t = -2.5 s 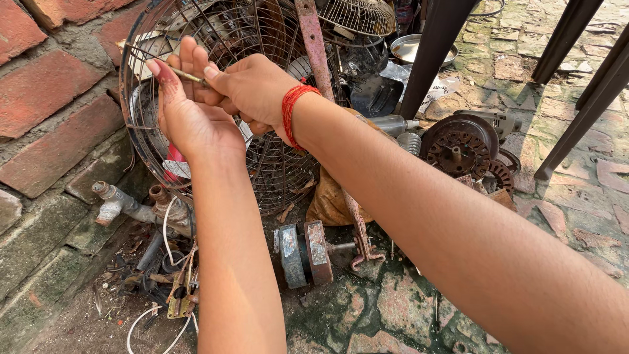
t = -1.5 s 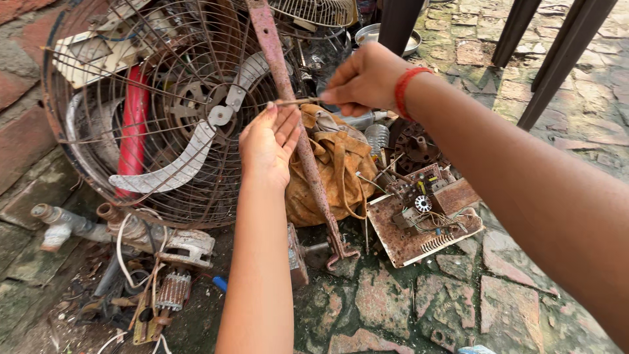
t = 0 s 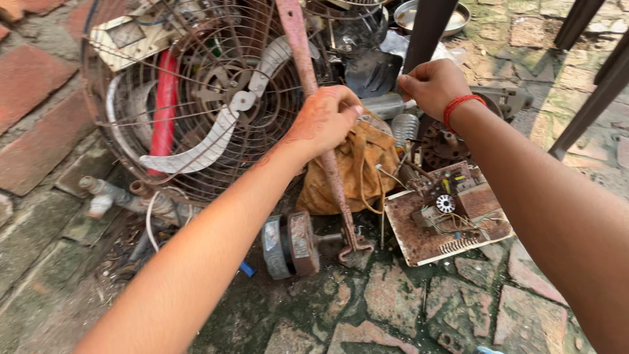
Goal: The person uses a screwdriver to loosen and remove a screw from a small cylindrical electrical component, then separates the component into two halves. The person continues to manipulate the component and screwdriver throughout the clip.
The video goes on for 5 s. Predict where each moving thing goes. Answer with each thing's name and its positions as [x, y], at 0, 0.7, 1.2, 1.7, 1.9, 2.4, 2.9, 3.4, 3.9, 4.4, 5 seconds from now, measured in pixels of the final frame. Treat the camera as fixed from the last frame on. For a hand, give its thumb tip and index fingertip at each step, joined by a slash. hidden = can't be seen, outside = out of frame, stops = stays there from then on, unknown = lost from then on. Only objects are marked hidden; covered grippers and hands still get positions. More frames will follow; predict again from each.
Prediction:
rusty blue-grey cylindrical motor: [290, 245] [336, 228] stops
rust-stained label scrap: [299, 238] [299, 238] [299, 238] [299, 238] [299, 238] [336, 230] [349, 219] [407, 269] [435, 308] stops
left hand: [359, 108]/[356, 107] [327, 235]/[317, 190] [325, 248]/[317, 186] [326, 249]/[316, 187] [326, 249]/[316, 186] [325, 249]/[317, 188] [328, 253]/[322, 192] [329, 254]/[320, 192] [325, 250]/[318, 190] stops
right hand: [401, 78]/[404, 89] [354, 243]/[333, 189] [356, 242]/[335, 187] [355, 219]/[342, 206] [353, 216]/[349, 210] [345, 199]/[346, 195] [350, 181]/[355, 186] [368, 214]/[366, 209] [353, 226]/[334, 207] [352, 232]/[343, 206] [351, 230]/[346, 206]

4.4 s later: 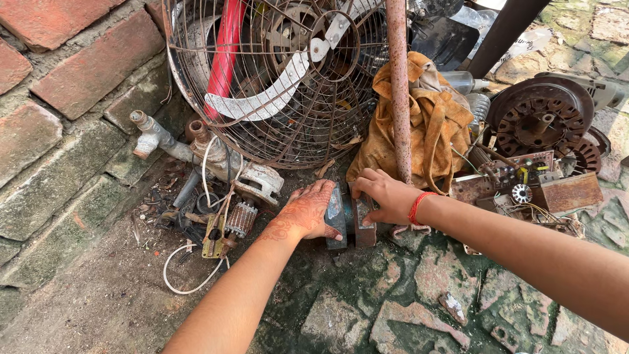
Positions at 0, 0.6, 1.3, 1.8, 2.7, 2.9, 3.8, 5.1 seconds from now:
right hand: [367, 225]/[358, 198] [365, 223]/[361, 198] [360, 208]/[362, 197] [365, 210]/[363, 205] [357, 209]/[354, 199] [360, 207]/[357, 200] [365, 209]/[363, 200] [394, 207]/[396, 200]

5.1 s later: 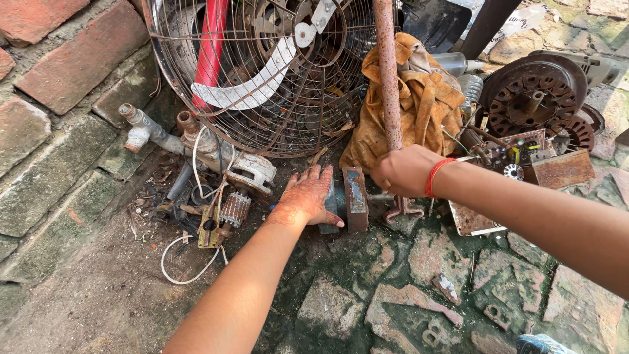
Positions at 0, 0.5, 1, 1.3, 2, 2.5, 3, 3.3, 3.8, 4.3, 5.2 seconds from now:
small pale blue label scrap: hidden hidden hidden hidden hidden hidden hidden [351, 188] [383, 213] [375, 250] [375, 250]
left hand: [341, 230]/[327, 164] [337, 228]/[328, 162] [333, 215]/[327, 168] [333, 216]/[328, 167] [333, 215]/[328, 165] [335, 218]/[327, 164] [335, 217]/[326, 163] [337, 217]/[327, 164] [334, 217]/[328, 170] [329, 218]/[330, 170] [319, 218]/[323, 182]
right hand: [387, 196]/[389, 188] [377, 203]/[369, 196] [371, 202]/[358, 191] [369, 200]/[359, 189] [361, 198]/[366, 192] [354, 174]/[353, 160] [357, 192]/[353, 186] [349, 182]/[352, 176] [386, 194]/[375, 197] [341, 196]/[336, 186] [326, 209]/[329, 199]

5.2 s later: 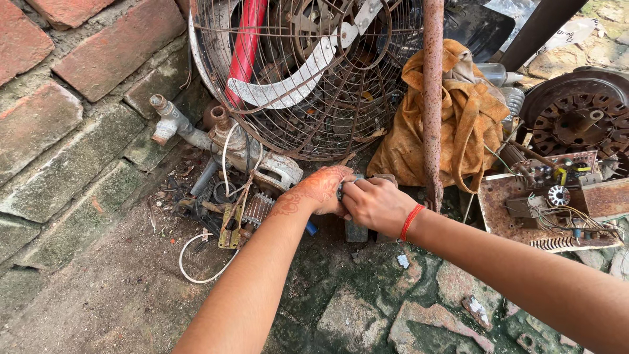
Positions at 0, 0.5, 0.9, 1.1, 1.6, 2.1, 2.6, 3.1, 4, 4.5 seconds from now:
jagged white label strip: hidden hidden [357, 195] [358, 193] [359, 190] [374, 137] [384, 211] [394, 282] stops
left hand: [346, 220]/[351, 185] [355, 222]/[354, 179] [355, 223]/[353, 172] [355, 223]/[355, 170] [356, 227]/[352, 162] stops
right hand: [355, 212]/[358, 202] [366, 201]/[363, 184] [361, 196]/[361, 185] [362, 211]/[360, 196] [365, 188]/[366, 183] [386, 131]/[386, 135] [390, 194]/[396, 191] [372, 199]/[370, 196] [371, 197]/[368, 193] [370, 204]/[369, 193]

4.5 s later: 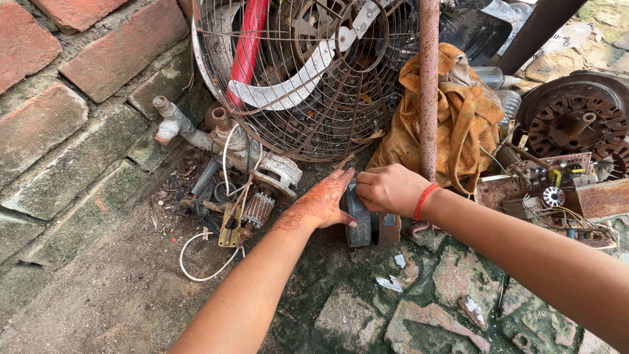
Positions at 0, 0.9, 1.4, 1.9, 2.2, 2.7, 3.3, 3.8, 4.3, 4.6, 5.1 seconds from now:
right hand: [367, 204]/[367, 193] [370, 205]/[366, 190] [364, 193]/[365, 183] [363, 198]/[365, 189] [369, 194]/[368, 186] [371, 176]/[368, 170] [389, 153]/[379, 154] [372, 169]/[366, 168] [384, 175]/[370, 177] [384, 180]/[374, 177] [390, 183]/[383, 178]

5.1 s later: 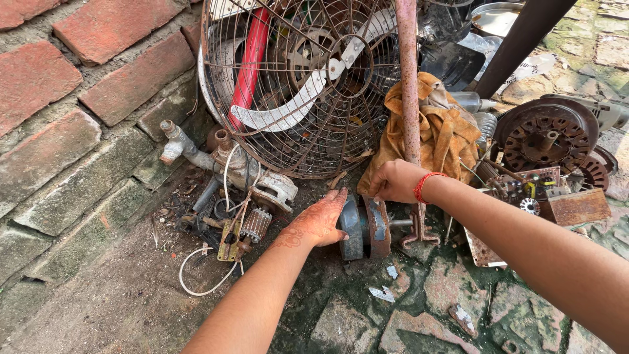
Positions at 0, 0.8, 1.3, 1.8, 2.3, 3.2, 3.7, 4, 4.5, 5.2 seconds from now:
left hand: [346, 241]/[343, 187] [347, 242]/[341, 186] [348, 241]/[338, 176] [354, 231]/[337, 177] stops
right hand: [378, 199]/[371, 194] [361, 211]/[358, 206] [351, 219]/[349, 214] [353, 221]/[350, 202] [352, 201]/[353, 195] [347, 209]/[346, 206] [348, 205]/[347, 202] [350, 212]/[347, 208] [353, 208]/[353, 198] [358, 180]/[359, 179]

